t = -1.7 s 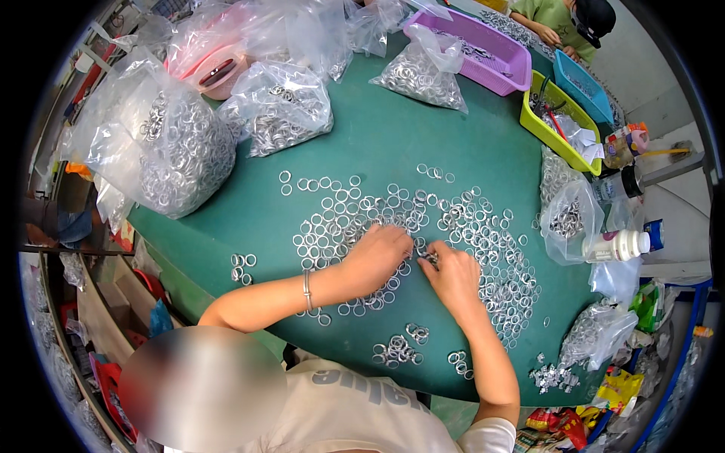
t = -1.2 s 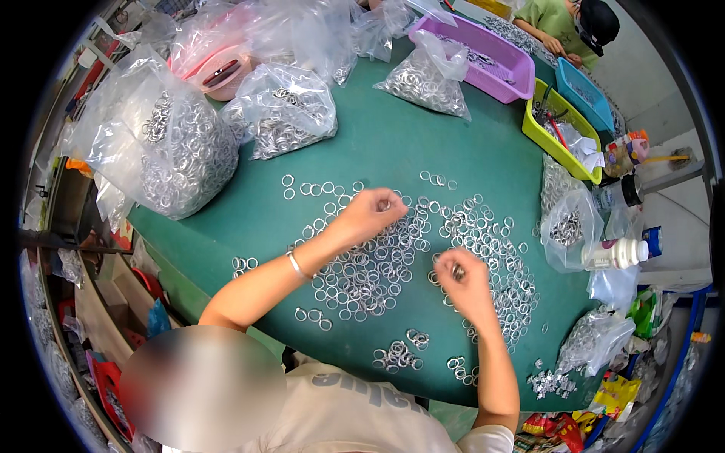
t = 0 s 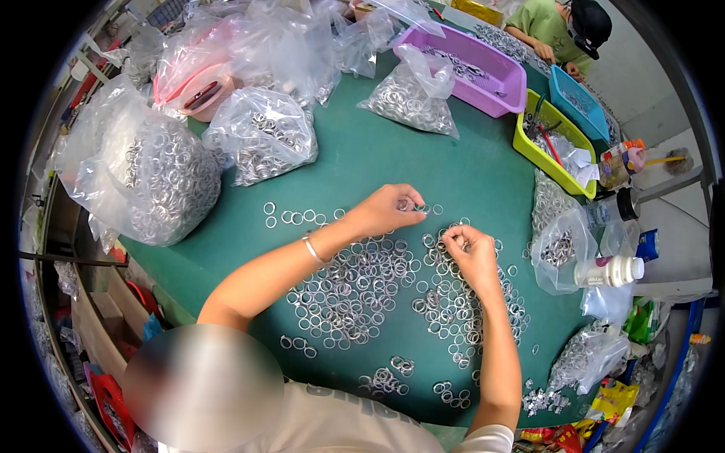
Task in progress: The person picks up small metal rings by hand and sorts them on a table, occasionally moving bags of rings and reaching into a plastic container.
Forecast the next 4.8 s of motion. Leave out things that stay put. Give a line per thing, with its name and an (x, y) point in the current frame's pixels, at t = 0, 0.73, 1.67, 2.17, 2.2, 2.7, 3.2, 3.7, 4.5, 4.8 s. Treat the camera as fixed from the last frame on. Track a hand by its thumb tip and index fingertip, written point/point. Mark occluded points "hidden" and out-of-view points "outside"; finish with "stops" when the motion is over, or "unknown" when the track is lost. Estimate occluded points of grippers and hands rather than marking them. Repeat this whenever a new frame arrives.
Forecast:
large clear bag of metal rings: (151, 170) (151, 170) (151, 170) (151, 170) (151, 170) (151, 170) (151, 170) (151, 170) (157, 194) (162, 183)
handful of metal rings: (384, 382) (384, 382) (385, 377) (398, 372) (397, 372) (380, 376) (339, 389) (273, 387) hidden hidden
left hand: (417, 220)/(418, 207) (407, 242)/(406, 233) (367, 367)/(382, 368) (374, 359)/(402, 346) (375, 358)/(402, 345) (346, 394)/(363, 393) (362, 363)/(378, 379) (280, 354)/(285, 365) (141, 138)/(139, 123) (115, 175)/(119, 174)
right hand: (436, 241)/(444, 234) (433, 238)/(443, 235) (407, 364)/(404, 350) (427, 357)/(427, 332) (424, 355)/(426, 330) (363, 378)/(372, 350) (345, 412)/(336, 402) (341, 386)/(333, 383) (225, 220)/(254, 193) (171, 127)/(190, 140)

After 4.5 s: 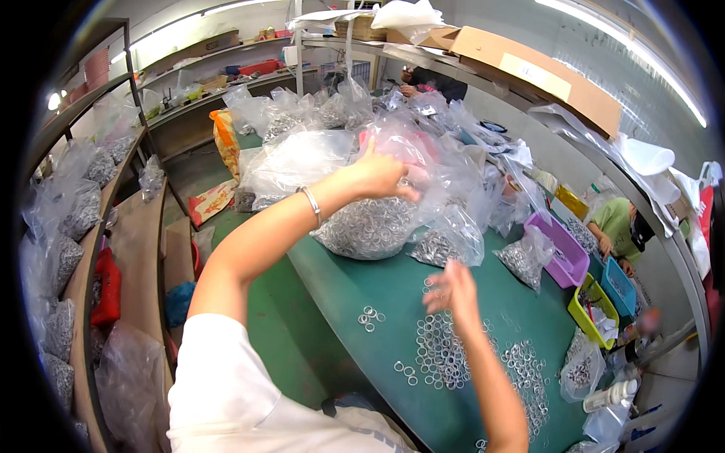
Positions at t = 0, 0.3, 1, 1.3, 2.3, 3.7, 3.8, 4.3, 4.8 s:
left hand: (409, 180)/(405, 169) (365, 178)/(367, 181) (381, 158)/(371, 163) (383, 204)/(402, 191) (400, 295)/(418, 285) (439, 315)/(443, 310) (437, 315)/(442, 309) (394, 310)/(397, 303) (385, 351)/(394, 333)
right hand: (448, 265)/(449, 263) (413, 188)/(417, 206) (401, 167)/(404, 186) (417, 180)/(411, 198) (420, 386)/(428, 365) (477, 341)/(476, 336) (470, 336)/(468, 330) (417, 340)/(419, 334) (388, 374)/(396, 350)

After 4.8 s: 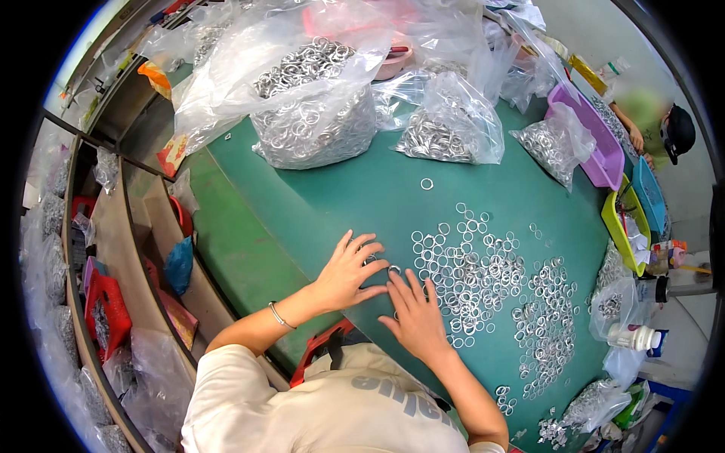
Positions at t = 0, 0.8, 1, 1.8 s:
single metal ring: (426, 183) (424, 183) (412, 207) (428, 238)
spread pile of metal rings: (473, 275) (485, 269) (502, 260) (501, 284)
left hand: (379, 287)/(386, 264) (416, 194)/(427, 178) (400, 219)/(409, 210) (415, 244)/(425, 228)
right hand: (386, 316)/(392, 285) (429, 300)/(433, 277) (466, 293)/(470, 279) (435, 364)/(446, 353)

